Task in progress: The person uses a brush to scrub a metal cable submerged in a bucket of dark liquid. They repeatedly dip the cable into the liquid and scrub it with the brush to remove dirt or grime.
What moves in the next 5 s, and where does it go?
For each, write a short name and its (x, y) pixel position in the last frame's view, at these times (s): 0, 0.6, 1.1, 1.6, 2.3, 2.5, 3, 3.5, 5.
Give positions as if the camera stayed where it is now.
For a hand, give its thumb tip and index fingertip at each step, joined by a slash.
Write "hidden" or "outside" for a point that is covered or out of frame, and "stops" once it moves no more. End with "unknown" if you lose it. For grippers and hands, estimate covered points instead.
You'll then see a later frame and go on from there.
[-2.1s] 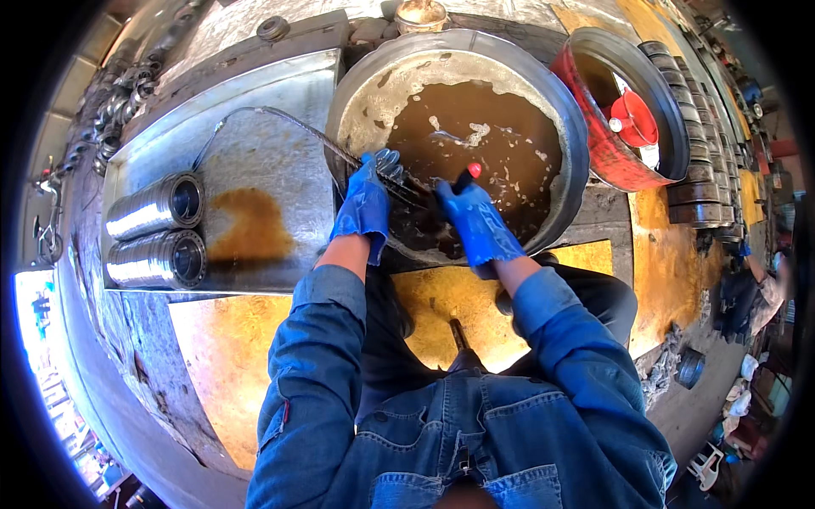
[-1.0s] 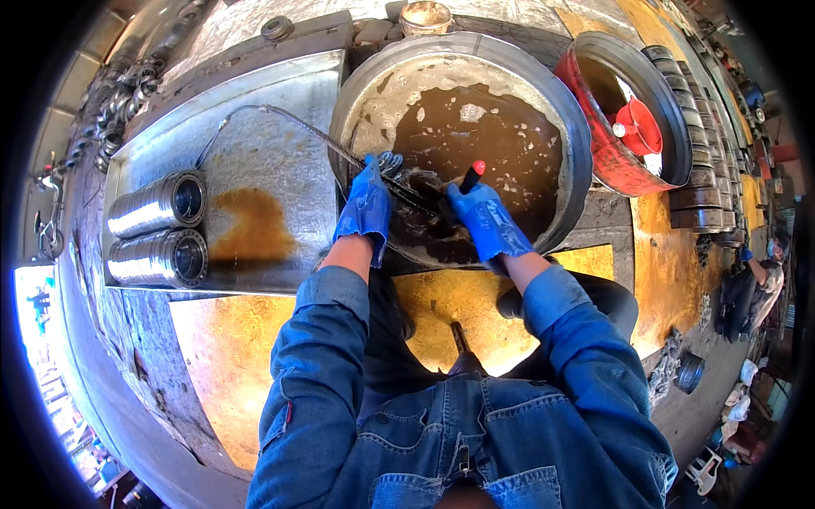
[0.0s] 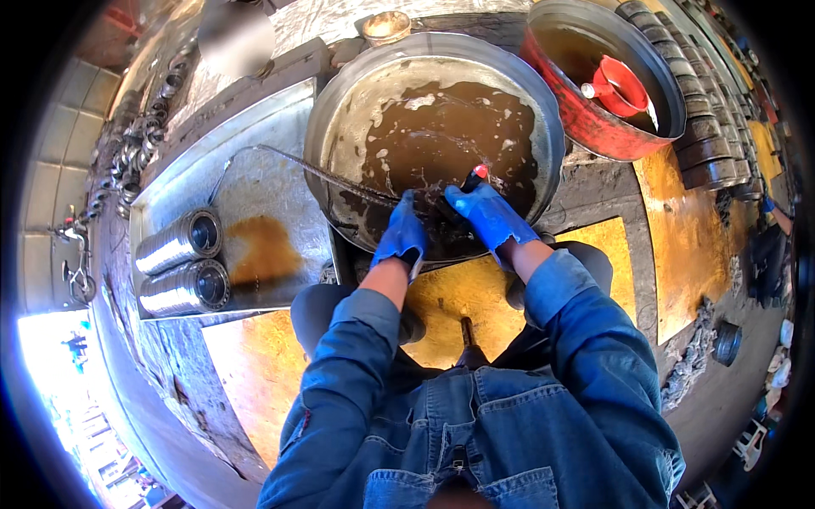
black brush with red-tipped handle: (461, 192) (460, 164) (465, 159) (474, 154) (448, 185) (466, 167) (456, 185) (453, 159) (433, 183)
bundle of long bent metal cables: (331, 178) (316, 168) (326, 169) (331, 161) (318, 170) (328, 160) (322, 165) (313, 170) (324, 160)
left hand: (415, 195)/(428, 191) (378, 181)/(386, 175) (383, 182)/(402, 175) (377, 173)/(401, 173) (359, 169)/(378, 167) (367, 167)/(387, 166) (360, 169)/(381, 167) (359, 170)/(383, 168) (357, 164)/(377, 160)
right hand: (453, 187)/(457, 200) (446, 160)/(443, 174) (451, 152)/(455, 165) (463, 147)/(468, 160) (441, 168)/(436, 177) (455, 155)/(455, 167) (442, 173)/(443, 183) (444, 146)/(444, 165) (409, 190)/(404, 185)

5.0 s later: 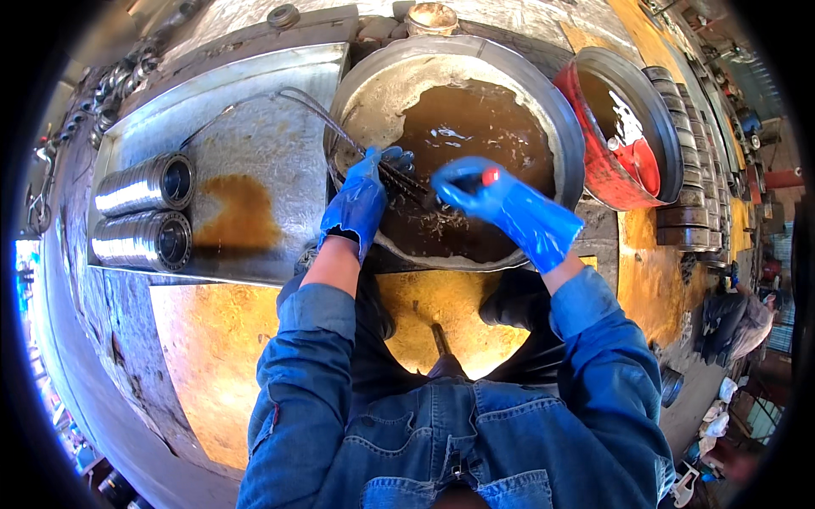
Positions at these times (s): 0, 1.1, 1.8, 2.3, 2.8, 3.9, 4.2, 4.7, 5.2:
black brush with red-tipped handle: (463, 190) (453, 153) (470, 198) (458, 207) (504, 201) (465, 162) (513, 172) (489, 171) (475, 161)
bundle of long bent metal cables: (340, 131) (345, 125) (341, 122) (341, 133) (361, 155) (334, 144) (356, 128) (354, 147) (347, 142)
left hand: (375, 146)/(395, 148) (392, 155)/(403, 151) (385, 152)/(397, 153) (378, 149)/(391, 152) (438, 188)/(437, 180) (376, 144)/(386, 153) (411, 132)/(420, 141) (394, 143)/(405, 154) (389, 138)/(396, 145)
right hand: (438, 190)/(432, 183) (439, 147)/(434, 151) (453, 202)/(449, 197) (443, 205)/(441, 205) (505, 193)/(489, 198) (452, 151)/(442, 167) (505, 156)/(501, 158) (476, 159)/(476, 165) (463, 153)/(459, 164)

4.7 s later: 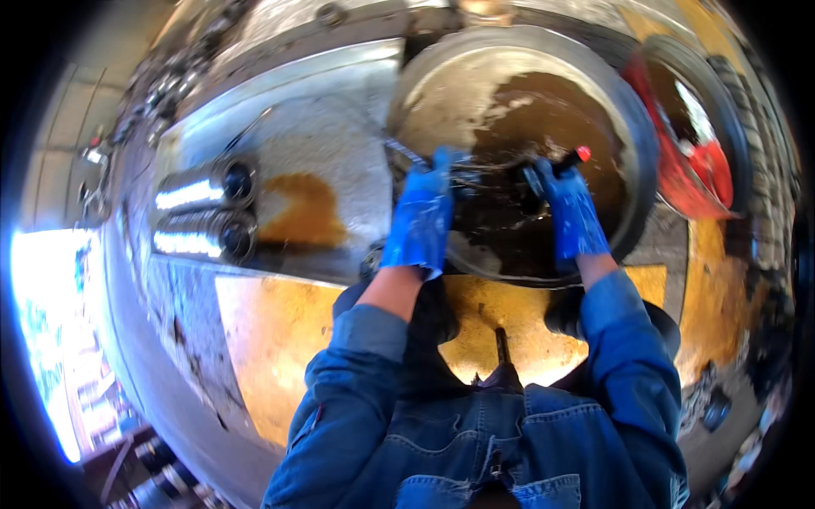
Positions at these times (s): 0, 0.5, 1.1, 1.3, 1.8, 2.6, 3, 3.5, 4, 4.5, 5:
black brush with red-tipped handle: (553, 172) (537, 163) (548, 165) (556, 152) (558, 168) (506, 185) (561, 180) (556, 190) (528, 229) (526, 221) (515, 222)
bundle of long bent metal cables: (407, 153) (398, 150) (395, 156) (391, 159) (372, 172) (370, 167) (391, 152) (395, 143) stops
left hand: (448, 147)/(462, 158) (442, 144)/(451, 150) (429, 157)/(443, 162) (429, 161)/(443, 165) (402, 169)/(416, 172) (404, 165)/(422, 177) (424, 153)/(440, 164) (433, 139)/(446, 148) (439, 141)/(455, 151) (436, 148)/(451, 149) (432, 144)/(451, 156)
right hand: (538, 159)/(539, 165) (524, 154)/(521, 165) (531, 153)/(531, 165) (540, 140)/(534, 158) (544, 160)/(540, 178) (494, 175)/(490, 195) (543, 171)/(536, 190) (534, 188)/(543, 189) (521, 224)/(513, 206) (515, 206)/(503, 197) (495, 212)/(480, 201)

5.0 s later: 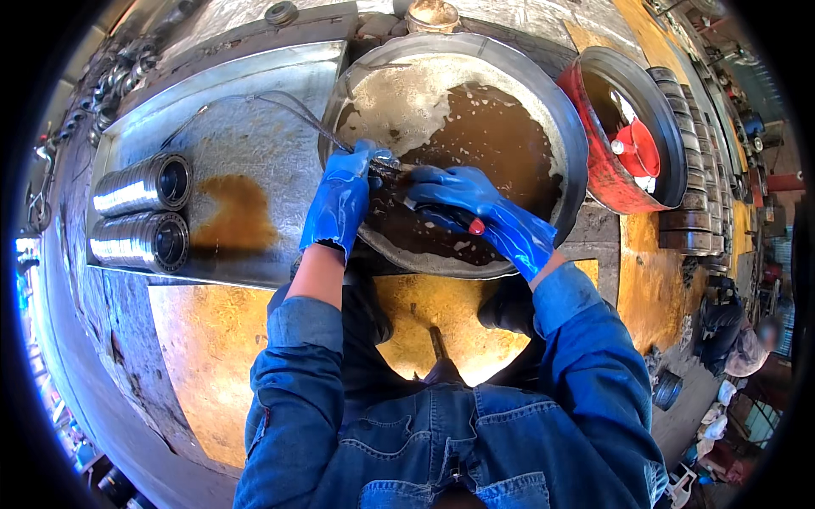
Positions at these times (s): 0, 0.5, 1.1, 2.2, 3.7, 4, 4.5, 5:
black brush with red-tipped handle: (448, 218) (428, 210) (509, 195) (515, 179) (505, 174) (443, 196) (445, 193) (474, 185)
bundle of long bent metal cables: (334, 137) (328, 141) (325, 156) (311, 214) (283, 223) stops
left hand: (370, 141)/(387, 154) (364, 143)/(380, 155) (376, 173)/(376, 167) (421, 215)/(419, 197) (410, 206)/(401, 208) (395, 209)/(388, 206) stops
right hand: (428, 208)/(414, 197) (409, 204)/(397, 198) (498, 198)/(501, 195) (507, 173)/(502, 183) (485, 168)/(485, 176) (427, 192)/(422, 206) (426, 190)/(429, 199) (459, 178)/(455, 193)

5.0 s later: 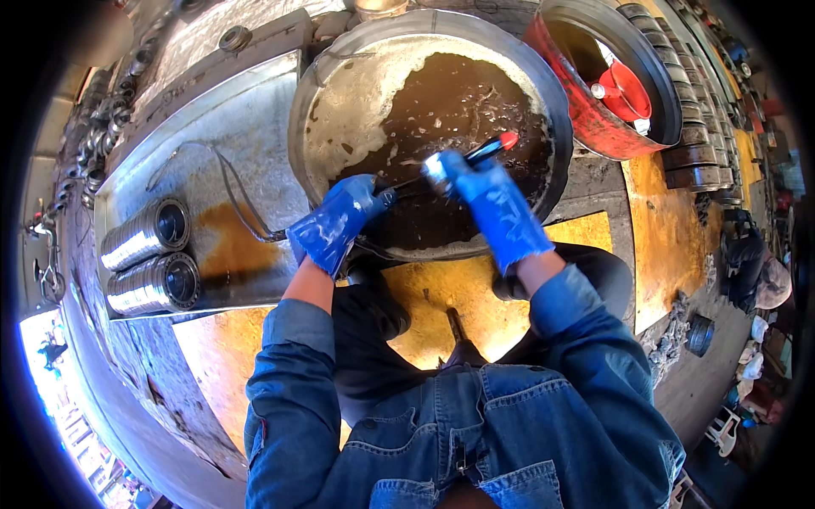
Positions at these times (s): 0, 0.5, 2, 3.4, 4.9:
black brush with red-tipped handle: (463, 160) (499, 150) (459, 146) (475, 145) (493, 145)
bundle of long bent metal cables: (276, 237) (281, 232) (287, 229) stops
left hand: (391, 196)/(381, 195) (398, 197)/(388, 200) (402, 203)/(394, 194) (401, 196)/(401, 196) (409, 188)/(403, 190)
right hand: (446, 156)/(447, 172) (480, 147)/(485, 149) (446, 150)/(457, 172) (458, 152)/(469, 164) (478, 146)/(492, 147)

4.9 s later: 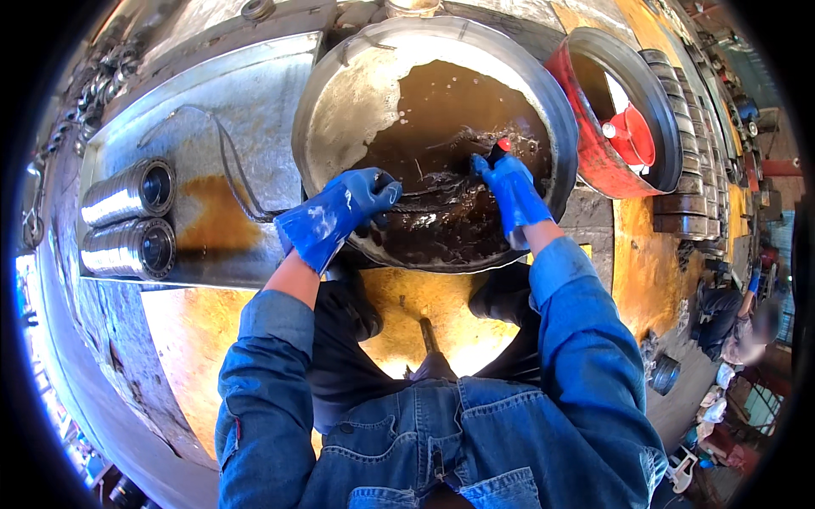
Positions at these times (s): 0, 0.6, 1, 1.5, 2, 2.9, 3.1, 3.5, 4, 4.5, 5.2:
black brush with red-tipped handle: (489, 162) (513, 177) (516, 156) (419, 183) (482, 154) (441, 186) (477, 171) (454, 185) (477, 135) (481, 158) (467, 182)
bundle of long bent metal cables: (271, 216) (281, 210) (258, 230) (232, 248) (239, 237) (244, 233) (251, 231) (263, 227) (241, 244) (244, 242) (244, 238)
left hand: (401, 192)/(395, 193) (438, 206)/(438, 186) (410, 201)/(406, 184) (377, 216)/(376, 196) (377, 212)/(367, 196) (382, 199)/(381, 185) (387, 205)/(385, 188) (385, 197)/(385, 186) (374, 213)/(360, 201) (372, 212)/(361, 201) (375, 209)/(366, 194)
right hand: (475, 160)/(488, 163) (502, 173)/(500, 183) (508, 152)/(507, 158) (413, 173)/(408, 183) (473, 149)/(473, 157) (435, 178)/(435, 179) (470, 159)/(468, 156) (443, 172)/(437, 157) (466, 131)/(471, 130) (468, 152)/(470, 164) (459, 170)/(452, 174)

